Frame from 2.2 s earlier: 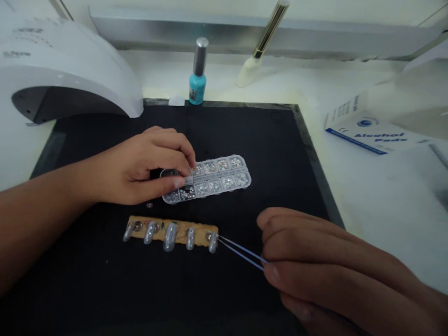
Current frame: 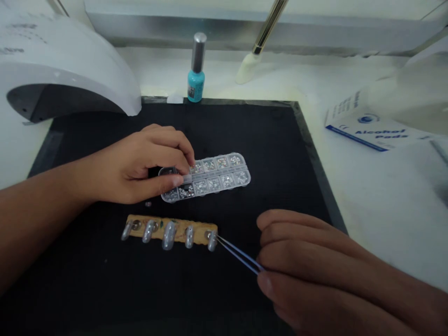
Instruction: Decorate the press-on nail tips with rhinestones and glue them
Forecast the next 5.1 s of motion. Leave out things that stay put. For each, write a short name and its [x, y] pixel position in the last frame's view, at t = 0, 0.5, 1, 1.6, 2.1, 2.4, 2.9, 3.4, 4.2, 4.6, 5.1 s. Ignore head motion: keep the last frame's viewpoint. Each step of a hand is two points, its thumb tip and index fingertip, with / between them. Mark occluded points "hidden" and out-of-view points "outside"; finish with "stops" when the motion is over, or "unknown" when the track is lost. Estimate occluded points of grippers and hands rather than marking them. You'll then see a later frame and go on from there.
blue-purple tweezers: [255, 266] [258, 262] [256, 260] [256, 259] [276, 264] hidden [285, 174] [264, 166] [237, 202] [236, 207] [238, 188]
clear rhinestone compartment box: [206, 177] [206, 178] [206, 177] [206, 177] [207, 178] [205, 176] [202, 174] [200, 171] stops
left hand: [184, 178]/[187, 183] [183, 179]/[186, 182] [183, 179]/[187, 182] [183, 177]/[186, 182] [182, 179]/[186, 183] [183, 175]/[185, 181] [186, 174]/[187, 179] [185, 172]/[188, 180] [185, 169]/[185, 181] [186, 171]/[185, 181] [186, 174]/[185, 182]
right hand: [289, 275]/[269, 288] [252, 263]/[256, 283] [265, 265]/[259, 281] [282, 271]/[263, 283] [300, 288]/[271, 280] unknown

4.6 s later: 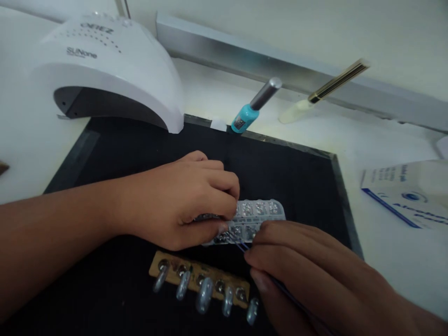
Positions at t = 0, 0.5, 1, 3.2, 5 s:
blue-purple tweezers: [290, 295] [306, 281] [325, 253] hidden outside
clear rhinestone compartment box: [239, 222] [238, 222] [237, 222] [239, 232] [242, 233]
left hand: [225, 219]/[219, 227] [224, 222]/[218, 228] [222, 221]/[219, 229] [223, 230]/[219, 227] [222, 227]/[222, 233]
right hand: [257, 291]/[276, 326] [259, 252]/[252, 260] [264, 241]/[261, 255] unknown

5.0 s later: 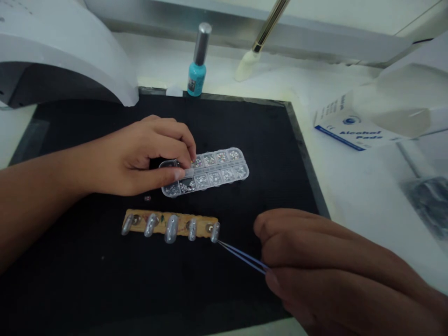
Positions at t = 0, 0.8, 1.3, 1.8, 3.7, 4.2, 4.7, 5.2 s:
blue-purple tweezers: [262, 267] [262, 268] [261, 267] [261, 267] [354, 236] hidden [442, 213] [373, 188]
left hand: [185, 171]/[188, 177] [185, 172]/[186, 177] [186, 172]/[187, 177] [186, 172]/[187, 177] [186, 172]/[186, 177] [185, 180]/[191, 177] [184, 178]/[191, 178] [183, 184]/[186, 186]
right hand: [281, 283]/[262, 293] [271, 263]/[264, 279] [274, 269]/[261, 288] [271, 279]/[256, 285] [330, 211]/[314, 229] [335, 206]/[336, 206] [346, 191]/[324, 187] [299, 176]/[284, 142]

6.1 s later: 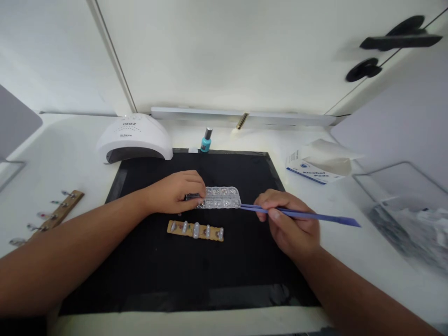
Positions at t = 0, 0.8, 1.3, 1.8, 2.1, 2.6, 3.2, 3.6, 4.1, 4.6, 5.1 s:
blue-purple tweezers: [298, 215] [251, 184] [247, 186] [261, 192] [254, 199] [249, 206] [248, 206] [247, 207] [247, 209] stops
clear rhinestone compartment box: [214, 198] [219, 185] [222, 183] [216, 182] [213, 181] stops
left hand: [204, 200]/[205, 203] [205, 209]/[202, 209] [211, 203]/[203, 202] [209, 191]/[210, 195] [210, 192]/[210, 196] stops
right hand: [270, 208]/[262, 209] [236, 187]/[234, 193] [233, 191]/[232, 197] [231, 196]/[228, 199] [230, 201]/[224, 199] [228, 205]/[224, 208] [229, 201]/[224, 205] [230, 203]/[224, 206] [230, 204]/[225, 208] stops

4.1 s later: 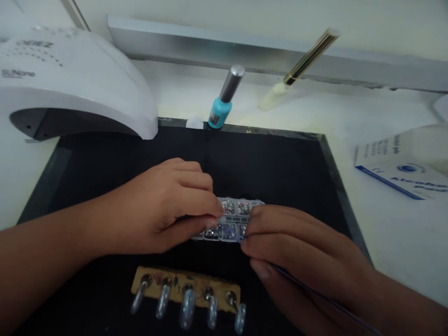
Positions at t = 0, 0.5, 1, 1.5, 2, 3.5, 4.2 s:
blue-purple tweezers: [311, 291] [313, 294] [307, 295] [299, 301] [296, 300] hidden hidden
clear rhinestone compartment box: [225, 219] [226, 221] [223, 222] [217, 225] [214, 224] hidden hidden
left hand: [216, 216]/[218, 226] [215, 217]/[216, 226] [216, 217]/[215, 226] [217, 217]/[212, 227] [217, 217]/[209, 227] [178, 150]/[196, 154] [138, 269]/[149, 250]
right hand: [259, 251]/[248, 262] [261, 250]/[248, 263] [257, 252]/[254, 275] [253, 256]/[252, 286] [254, 258]/[255, 290] unknown

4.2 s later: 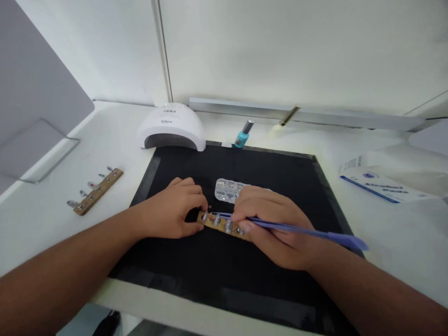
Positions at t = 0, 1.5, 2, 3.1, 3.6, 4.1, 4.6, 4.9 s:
blue-purple tweezers: [287, 229] [258, 239] [259, 242] [268, 194] [270, 195] [272, 195] [285, 196] [309, 192]
left hand: [199, 222]/[204, 213] [204, 232]/[206, 220] [200, 235]/[206, 222] [199, 231]/[205, 232] [199, 231]/[205, 232] [199, 230]/[206, 230] [197, 225]/[203, 224] [198, 220]/[203, 218]
right hand: [243, 214]/[234, 223] [232, 227]/[226, 231] [233, 233]/[228, 239] [258, 198]/[251, 200] [257, 194]/[250, 198] [258, 197]/[250, 197] [261, 196]/[252, 196] [269, 188]/[259, 185]

